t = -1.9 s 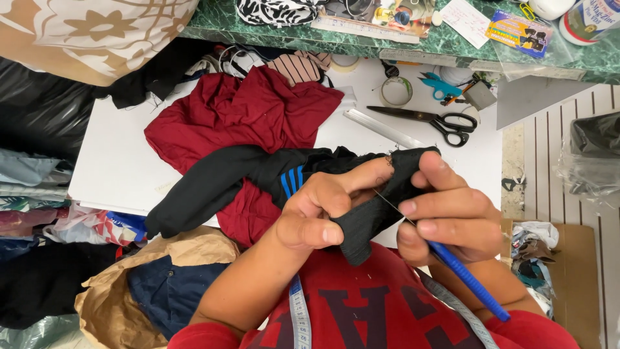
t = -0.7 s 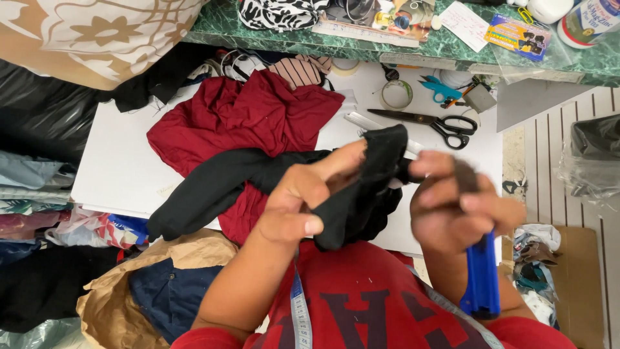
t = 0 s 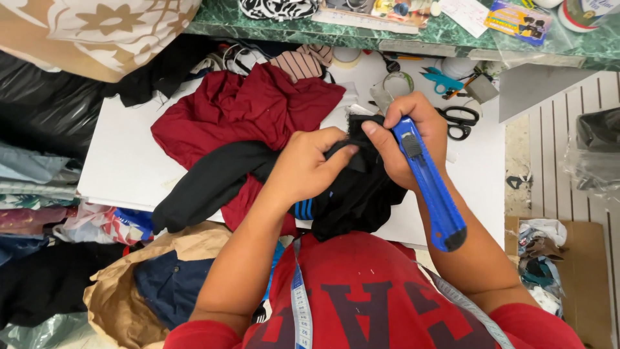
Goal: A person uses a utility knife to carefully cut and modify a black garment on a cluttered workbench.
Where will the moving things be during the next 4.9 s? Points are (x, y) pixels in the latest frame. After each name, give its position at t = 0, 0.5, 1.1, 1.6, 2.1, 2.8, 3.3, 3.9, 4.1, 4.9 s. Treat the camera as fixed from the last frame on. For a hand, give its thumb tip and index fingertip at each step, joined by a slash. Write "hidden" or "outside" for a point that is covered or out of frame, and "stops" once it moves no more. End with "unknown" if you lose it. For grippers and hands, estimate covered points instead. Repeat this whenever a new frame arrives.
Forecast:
blue utility knife: (424, 174) (424, 172) (412, 181) (438, 222) (433, 217) (440, 236) (433, 230) (436, 239) (429, 235) (422, 172)
black garment with blue stripes: (318, 194) (323, 189) (274, 160) (281, 160) (277, 159) (291, 160) (292, 162) (294, 162) (294, 162) (320, 184)
left hand: (349, 150)/(351, 150) (355, 158)/(345, 162) (365, 156)/(360, 169) (367, 158)/(371, 171) (362, 171)/(375, 178) (337, 207)/(342, 220) (329, 220)/(334, 228) (321, 229)/(331, 238) (321, 226)/(331, 235) (322, 146)/(318, 135)
right hand: (370, 119)/(391, 125) (362, 123)/(387, 123) (359, 125)/(381, 119) (401, 183)/(420, 173) (395, 181)/(410, 177) (402, 200)/(423, 201) (396, 200)/(414, 198) (399, 209)/(415, 207) (399, 205)/(409, 204) (363, 133)/(388, 134)

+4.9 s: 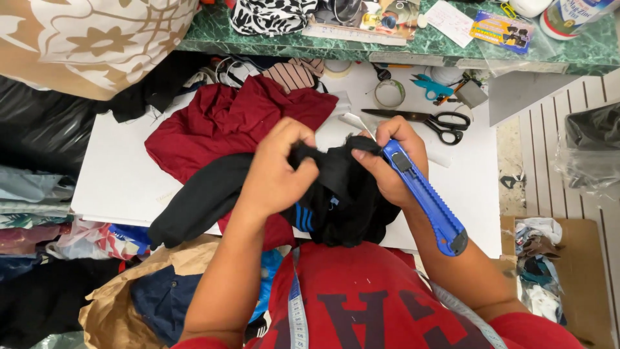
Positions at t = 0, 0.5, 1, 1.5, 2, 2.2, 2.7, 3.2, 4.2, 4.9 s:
blue utility knife: (415, 184) (424, 183) (469, 219) (423, 247) (426, 244) (423, 247) (451, 216) (424, 201) (420, 233) (413, 232)
black garment with blue stripes: (315, 199) (329, 209) (265, 185) (270, 182) (280, 181) (283, 180) (279, 179) (326, 206) (263, 183) (262, 180)
left hand: (315, 161)/(311, 151) (353, 184)/(342, 194) (344, 178)/(352, 189) (347, 193)/(354, 208) (336, 232)/(332, 241) (336, 233)/(335, 243) (331, 229)/(326, 231) (351, 172)/(350, 174) (348, 171)/(352, 191) (345, 181)/(346, 201)
right hand: (355, 146)/(380, 147) (382, 131)/(414, 144) (417, 198)/(400, 175) (385, 212)/(405, 208) (396, 217)/(418, 217) (395, 217)/(411, 215) (423, 186)/(439, 169) (370, 146)/(397, 155) (374, 199)/(397, 199) (371, 196)/(391, 196)

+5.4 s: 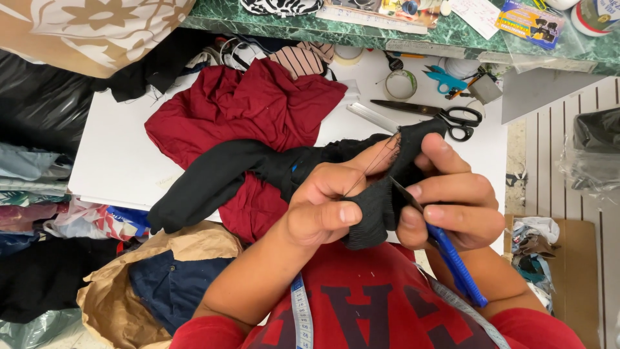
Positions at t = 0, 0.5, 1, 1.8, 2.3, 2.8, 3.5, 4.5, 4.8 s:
blue utility knife: (443, 244) (438, 255) (439, 260) (432, 194) (431, 210) (440, 237) (441, 252) (428, 260) (468, 242)
black garment with blue stripes: (293, 170) (297, 171) (296, 172) (339, 202) (282, 167) (287, 165) (299, 166) (300, 167) (344, 190)
left hand: (362, 215)/(358, 223) (337, 239)/(342, 243) (321, 229)/(336, 248) (369, 169)/(355, 181) (390, 185)/(376, 194) (376, 176)/(371, 192) (365, 228)/(354, 224) (340, 234)/(348, 239) (317, 213)/(323, 218)
right hand: (400, 210)/(422, 213) (400, 224)/(420, 233) (409, 229)/(418, 227) (393, 127)/(421, 145) (368, 146)/(390, 149) (401, 196)/(424, 193) (393, 222)/(412, 226) (393, 224)/(404, 223) (445, 213)/(445, 198)

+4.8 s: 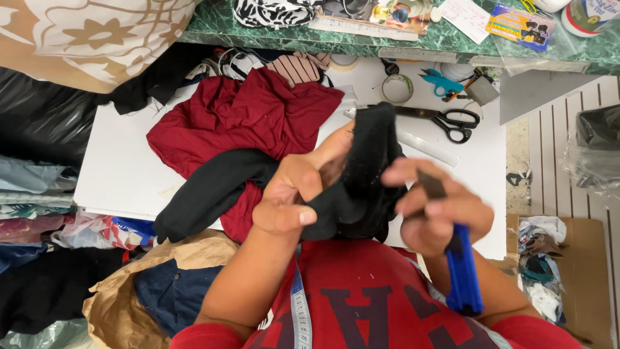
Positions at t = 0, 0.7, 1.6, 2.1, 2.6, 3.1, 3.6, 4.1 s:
blue utility knife: (457, 247) (467, 176) (500, 205) (504, 173) (427, 208) (461, 200) (472, 191) (448, 197)
black garment with blue stripes: (334, 199) (321, 193) (318, 190) (339, 198) (273, 196) (288, 196) (308, 201) (308, 196)
left hand: (309, 222)/(315, 226) (298, 179)/(303, 176) (370, 194)/(362, 202) (370, 220)/(369, 236) (332, 175)/(343, 180) (353, 192)/(352, 202) (364, 193)/(358, 192) (396, 199)/(393, 196)
right hand: (434, 219)/(434, 204) (425, 97)/(455, 121) (438, 155)/(462, 164) (446, 115)/(476, 127) (373, 169)/(384, 168) (376, 187)/(400, 174) (393, 177)/(416, 168) (381, 162)/(400, 166)

